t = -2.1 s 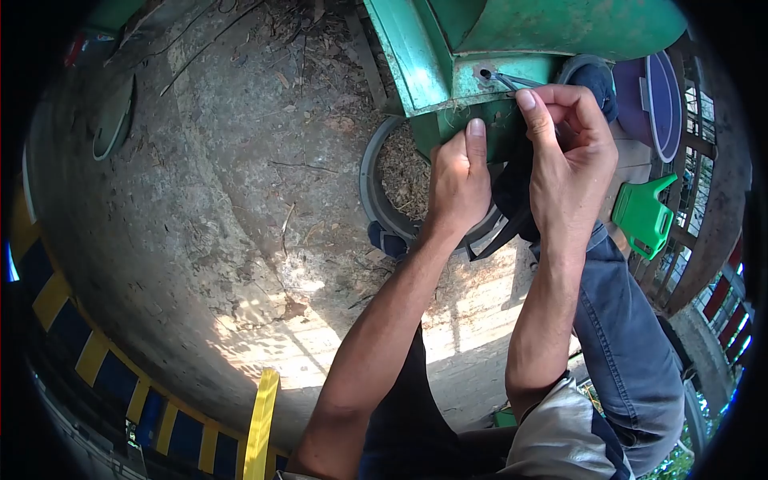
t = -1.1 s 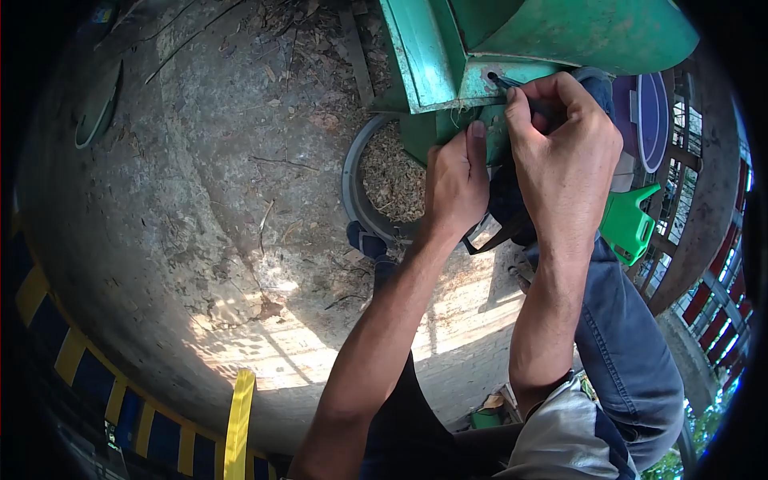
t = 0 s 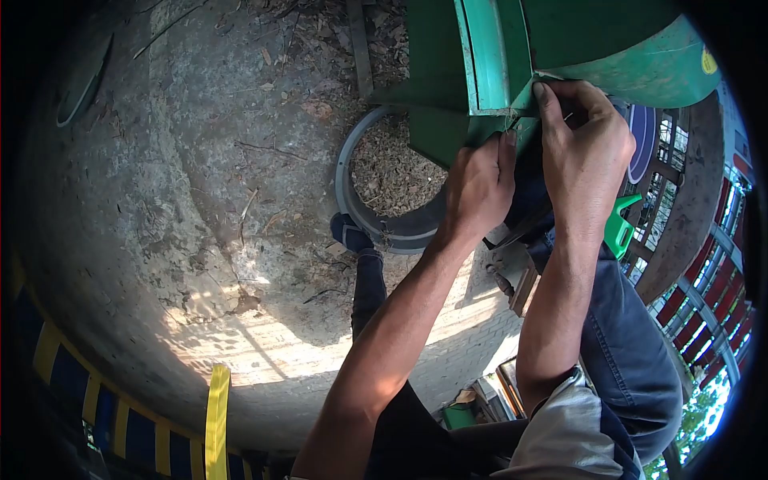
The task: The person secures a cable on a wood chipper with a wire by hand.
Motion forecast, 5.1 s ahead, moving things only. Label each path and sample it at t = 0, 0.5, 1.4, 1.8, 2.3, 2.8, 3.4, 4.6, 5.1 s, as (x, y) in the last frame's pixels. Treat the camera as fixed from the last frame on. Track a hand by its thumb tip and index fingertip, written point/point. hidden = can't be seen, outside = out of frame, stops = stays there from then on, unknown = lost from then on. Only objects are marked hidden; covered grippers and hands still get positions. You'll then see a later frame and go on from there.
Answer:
black rubber strip: (540, 82) (546, 91) (564, 131) (542, 95) (555, 104) (529, 164) (529, 171) (499, 154) (516, 156)
left hand: (510, 135)/(508, 160) (510, 135)/(513, 155) (516, 131)/(518, 153) (515, 134)/(516, 155) (519, 132)/(507, 156) (517, 128)/(499, 155) (503, 129)/(487, 154) (508, 127)/(510, 142) (494, 125)/(497, 131)
right hand: (549, 93)/(557, 96) (559, 91)/(568, 87) (566, 134)/(614, 117) (571, 107)/(572, 120) (578, 130)/(583, 121) (572, 161)/(546, 112) (580, 145)/(573, 111) (588, 168)/(570, 180) (609, 155)/(585, 169)

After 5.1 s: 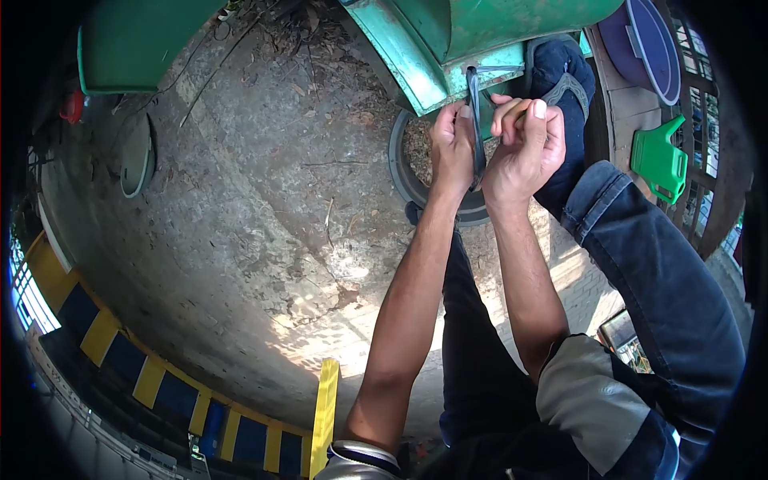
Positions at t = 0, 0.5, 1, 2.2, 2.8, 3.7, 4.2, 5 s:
black rubber strip: (476, 130) (478, 116) (484, 114) (489, 92) (489, 89) (491, 133) (487, 118) (479, 107)
left hand: (464, 106)/(474, 108) (457, 116)/(465, 119) (460, 117)/(464, 120) (466, 106)/(474, 112) (468, 105)/(474, 110) (493, 167)/(493, 173) (489, 145)/(495, 140) (483, 140)/(486, 137)
right hand: (538, 101)/(522, 123) (486, 128)/(495, 140) (486, 138)/(487, 122) (473, 196)/(481, 188) (471, 197)/(475, 197) (481, 231)/(482, 226) (473, 229)/(481, 222) (484, 227)/(488, 214)

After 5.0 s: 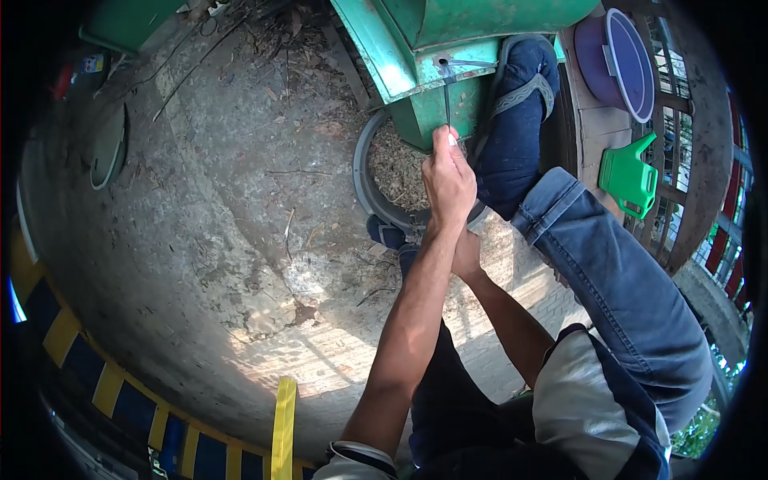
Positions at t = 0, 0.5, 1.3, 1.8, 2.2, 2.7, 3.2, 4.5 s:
black rubber strip: (448, 110) (445, 111) (435, 92) (437, 230) (445, 232) (438, 223) (424, 268) (486, 178)
left hand: (450, 136)/(453, 134) (446, 140)/(449, 134) (445, 105)/(447, 92) (444, 108)/(450, 106) (446, 105)/(448, 101) (443, 108)/(449, 103) (445, 106)/(449, 104) (448, 105)/(459, 111)
right hand: (447, 236)/(452, 223) (442, 237)/(446, 227) (429, 240)/(431, 228) (433, 248)/(438, 235) (439, 243)/(444, 229) (434, 236)/(437, 224) (408, 256)/(407, 261) (562, 228)/(527, 239)

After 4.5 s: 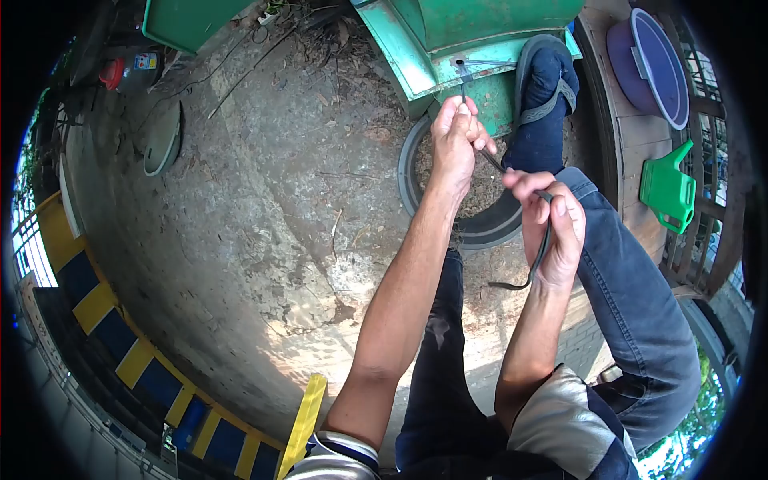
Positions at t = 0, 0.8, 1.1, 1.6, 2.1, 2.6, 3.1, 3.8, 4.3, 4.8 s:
black rubber strip: (497, 164) (539, 160) (533, 167) (571, 122) (578, 126) (486, 179) (499, 165) (487, 170) stops
right hand: (563, 204)/(533, 219) (639, 94)/(623, 70) (535, 92)/(536, 63) unknown

